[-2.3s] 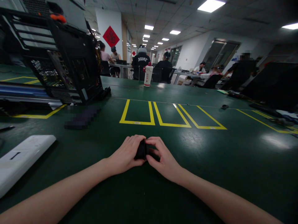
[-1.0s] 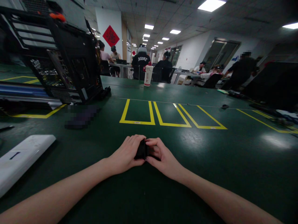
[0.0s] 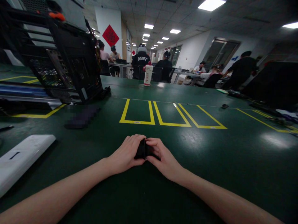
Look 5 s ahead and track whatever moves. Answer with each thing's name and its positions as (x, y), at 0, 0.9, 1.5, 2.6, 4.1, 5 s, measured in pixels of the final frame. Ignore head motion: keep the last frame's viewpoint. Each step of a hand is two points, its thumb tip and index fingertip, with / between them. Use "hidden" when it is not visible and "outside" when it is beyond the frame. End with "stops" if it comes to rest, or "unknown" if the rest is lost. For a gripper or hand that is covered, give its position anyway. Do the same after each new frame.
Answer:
left hand: (144, 159)/(149, 141) (144, 160)/(149, 141) (142, 159)/(151, 136) (145, 160)/(143, 125) (144, 156)/(148, 137) (144, 156)/(146, 139)
right hand: (149, 159)/(146, 144) (144, 155)/(147, 145) (144, 157)/(145, 140) (145, 155)/(148, 142) (146, 150)/(145, 144) (147, 148)/(145, 145)

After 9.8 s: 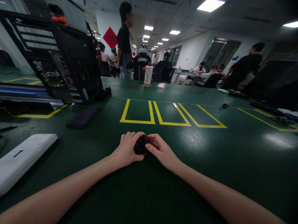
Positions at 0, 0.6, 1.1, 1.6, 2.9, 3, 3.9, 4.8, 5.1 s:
right hand: (147, 146)/(145, 139) (147, 147)/(144, 139) (146, 148)/(144, 140) (146, 147)/(145, 139) (147, 147)/(147, 140) (146, 147)/(145, 139) (147, 147)/(146, 141) (146, 154)/(146, 141) (147, 148)/(147, 142)

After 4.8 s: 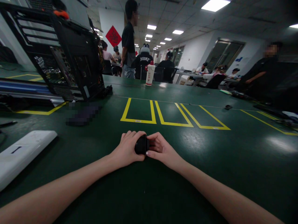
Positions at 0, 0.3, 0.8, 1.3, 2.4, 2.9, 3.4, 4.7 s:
right hand: (147, 154)/(147, 140) (148, 147)/(148, 141) (147, 152)/(148, 141) (147, 152)/(148, 141) (148, 148)/(149, 141) (148, 149)/(149, 141) (148, 150)/(149, 142) (149, 153)/(148, 143)

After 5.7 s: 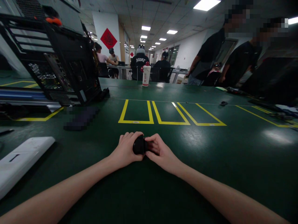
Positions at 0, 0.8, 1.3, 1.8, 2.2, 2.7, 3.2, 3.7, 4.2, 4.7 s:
right hand: (146, 153)/(146, 142) (148, 149)/(149, 138) (144, 145)/(144, 139) (145, 147)/(143, 143) (145, 150)/(143, 143) (145, 150)/(142, 142) (145, 146)/(142, 141) stops

